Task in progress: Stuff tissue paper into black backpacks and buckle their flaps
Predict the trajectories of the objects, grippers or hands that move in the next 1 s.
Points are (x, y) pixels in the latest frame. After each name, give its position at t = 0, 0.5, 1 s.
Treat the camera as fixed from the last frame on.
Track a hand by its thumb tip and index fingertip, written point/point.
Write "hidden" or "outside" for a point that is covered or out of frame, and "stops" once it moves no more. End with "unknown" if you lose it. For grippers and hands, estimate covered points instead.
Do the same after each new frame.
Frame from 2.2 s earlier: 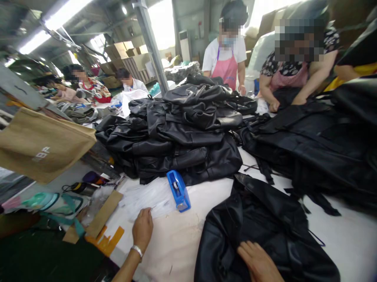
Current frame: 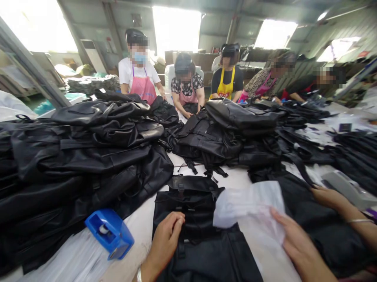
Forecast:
black backpack: (200, 235) (200, 225) (197, 222)
white tissue paper sheet: (250, 211) (203, 181) (191, 184)
left hand: (181, 219)/(185, 223) (189, 210)/(187, 216) (179, 207)/(183, 208)
right hand: (267, 211)/(265, 209) (205, 194)/(200, 194) (195, 192)/(189, 189)

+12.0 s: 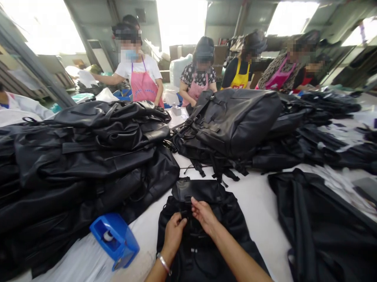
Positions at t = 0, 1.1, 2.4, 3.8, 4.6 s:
black backpack: (203, 235) (203, 232) (202, 231) (200, 221) (201, 223)

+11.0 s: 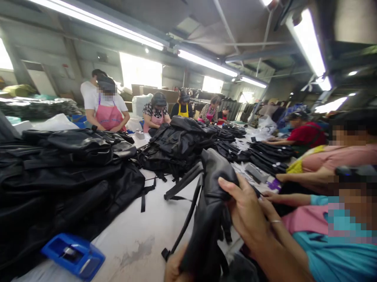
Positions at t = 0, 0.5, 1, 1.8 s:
black backpack: (207, 215) (157, 234) (161, 237) (163, 222)
left hand: (194, 263)/(195, 240) (131, 239)/(130, 240) unknown
right hand: (219, 179)/(220, 175) (189, 203)/(189, 202) (200, 236)/(200, 229) (147, 213)/(147, 220)

